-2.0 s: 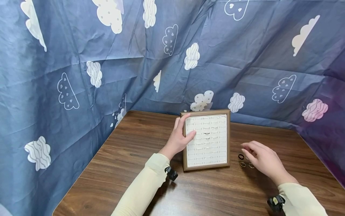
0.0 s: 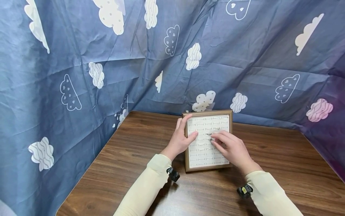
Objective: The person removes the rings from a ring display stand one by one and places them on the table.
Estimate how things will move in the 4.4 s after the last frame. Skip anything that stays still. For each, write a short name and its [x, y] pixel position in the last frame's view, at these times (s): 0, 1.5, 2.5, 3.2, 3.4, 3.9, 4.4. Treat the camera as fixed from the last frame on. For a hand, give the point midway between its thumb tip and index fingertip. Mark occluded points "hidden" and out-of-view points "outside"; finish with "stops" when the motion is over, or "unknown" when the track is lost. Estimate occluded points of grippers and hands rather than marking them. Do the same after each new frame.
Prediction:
thin silver ring: [209, 139] [209, 140] [224, 143] [241, 153] [245, 157] [247, 165] [246, 174]
right hand: [216, 140] [213, 140] [230, 145] [247, 155] [251, 159] [253, 168] [252, 176]

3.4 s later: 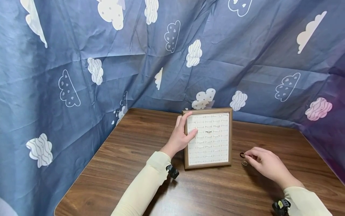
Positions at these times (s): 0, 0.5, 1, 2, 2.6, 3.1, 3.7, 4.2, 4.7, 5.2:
thin silver ring: [244, 155] [247, 163] [245, 172] stops
right hand: [250, 157] [252, 166] [251, 173] [249, 162] [238, 144] [230, 139] [220, 136] [215, 134] stops

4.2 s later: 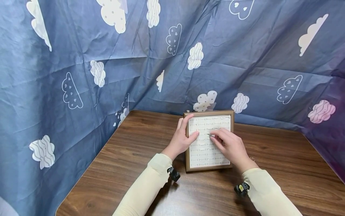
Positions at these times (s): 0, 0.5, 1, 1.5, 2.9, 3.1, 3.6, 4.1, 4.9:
dark patterned silver ring: [210, 134] [210, 135] [210, 134] [211, 134] [234, 144] [239, 148] [251, 160] [256, 171] [255, 175]
right hand: [216, 136] [216, 136] [218, 136] [215, 134] [240, 146] [245, 151] [256, 163] [261, 173] [260, 175]

